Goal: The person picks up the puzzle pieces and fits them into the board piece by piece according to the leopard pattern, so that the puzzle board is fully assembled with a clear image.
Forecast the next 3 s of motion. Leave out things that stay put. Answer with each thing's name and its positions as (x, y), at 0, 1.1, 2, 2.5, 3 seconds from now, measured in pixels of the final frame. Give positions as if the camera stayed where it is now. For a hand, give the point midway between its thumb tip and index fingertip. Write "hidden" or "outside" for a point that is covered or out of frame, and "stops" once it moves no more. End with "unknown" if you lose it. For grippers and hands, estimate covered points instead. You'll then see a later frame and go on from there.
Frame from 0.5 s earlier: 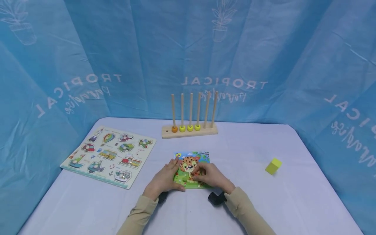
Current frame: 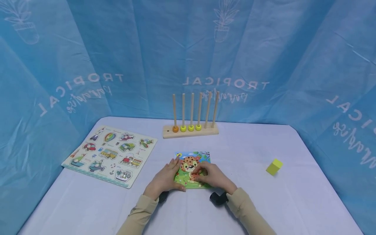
green grass puzzle piece: hidden (226, 185) (220, 173) (183, 175) hidden
right hand: (191, 175) (221, 178) (217, 169) (184, 171) unknown

